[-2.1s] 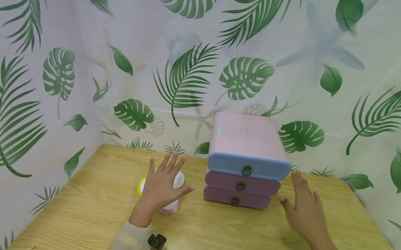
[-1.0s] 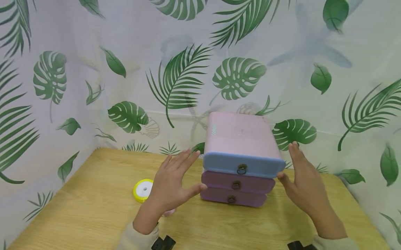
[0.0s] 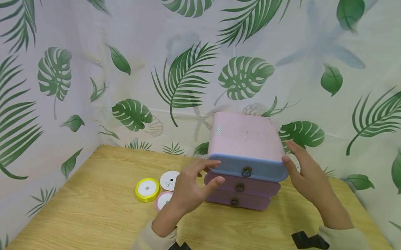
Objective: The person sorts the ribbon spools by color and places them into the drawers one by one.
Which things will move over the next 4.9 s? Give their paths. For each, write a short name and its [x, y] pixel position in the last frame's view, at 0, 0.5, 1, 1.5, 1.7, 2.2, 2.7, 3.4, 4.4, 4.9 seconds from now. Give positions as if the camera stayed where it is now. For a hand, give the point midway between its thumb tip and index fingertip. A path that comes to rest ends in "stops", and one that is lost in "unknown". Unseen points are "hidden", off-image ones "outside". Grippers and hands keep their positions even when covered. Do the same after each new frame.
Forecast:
blue drawer with ring pull: [248, 168] [248, 168] [248, 168] [248, 168] [248, 168] [249, 167] [249, 167] [251, 177] [253, 190] [253, 194]
left hand: [226, 167] [236, 171] [240, 173] [245, 175] [247, 175] [251, 177] [252, 177] [255, 188] [256, 208] [256, 217]

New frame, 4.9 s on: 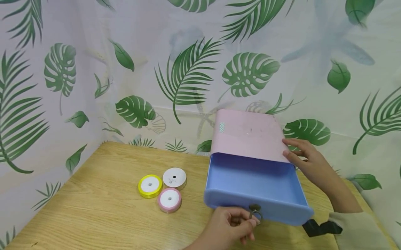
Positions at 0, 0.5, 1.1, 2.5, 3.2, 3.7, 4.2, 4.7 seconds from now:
left hand: [259, 216] [260, 222] [257, 226] [213, 208] [194, 189] [188, 188] [187, 193] [186, 194]

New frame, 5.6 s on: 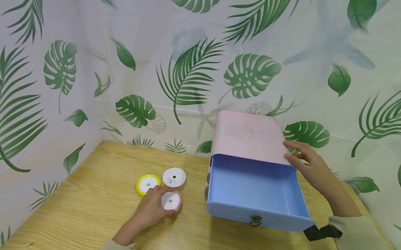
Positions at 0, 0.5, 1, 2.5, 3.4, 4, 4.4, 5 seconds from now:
pink ribbon spool: [171, 201] [170, 194] [176, 185] [229, 174] [232, 192] stops
left hand: [184, 196] [185, 190] [190, 183] [238, 174] [243, 178] [245, 174] [247, 184] [247, 218]

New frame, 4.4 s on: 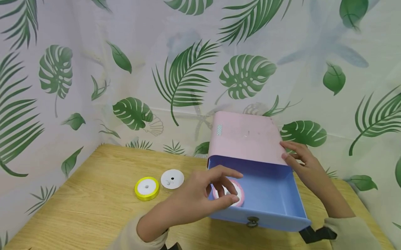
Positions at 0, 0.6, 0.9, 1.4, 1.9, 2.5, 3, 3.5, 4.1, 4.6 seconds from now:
blue drawer with ring pull: [254, 197] [254, 197] [254, 197] [254, 197] [253, 197] [254, 196] [253, 187] [252, 179] [251, 172] [250, 169]
left hand: [243, 185] [243, 219] [241, 227] [244, 225] [252, 224] [254, 221] [254, 204] [253, 190] [252, 179] [251, 173]

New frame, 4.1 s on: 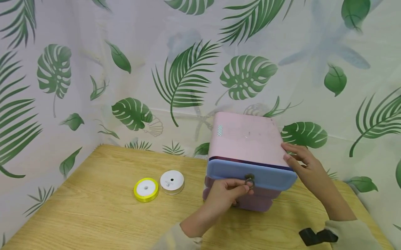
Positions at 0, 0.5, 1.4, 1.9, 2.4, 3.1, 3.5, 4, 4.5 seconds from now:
purple drawer with ring pull: [256, 192] [256, 192] [256, 192] [256, 192] [256, 192] [256, 192] [242, 186] stops
left hand: [252, 181] [252, 175] [251, 173] [247, 178] [238, 185] [241, 186] [242, 187] stops

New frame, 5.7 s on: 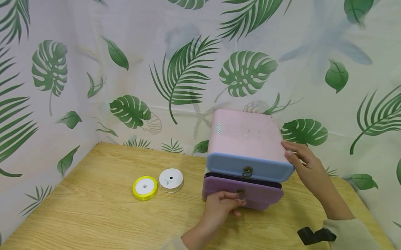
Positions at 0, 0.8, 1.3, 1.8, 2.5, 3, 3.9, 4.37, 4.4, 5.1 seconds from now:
purple drawer with ring pull: [242, 190] [243, 197] [244, 202] [244, 207] [243, 209] [244, 211] stops
left hand: [244, 192] [244, 204] [244, 213] [243, 222] [242, 225] [244, 228] [243, 233] [234, 236] [233, 236] [206, 224]

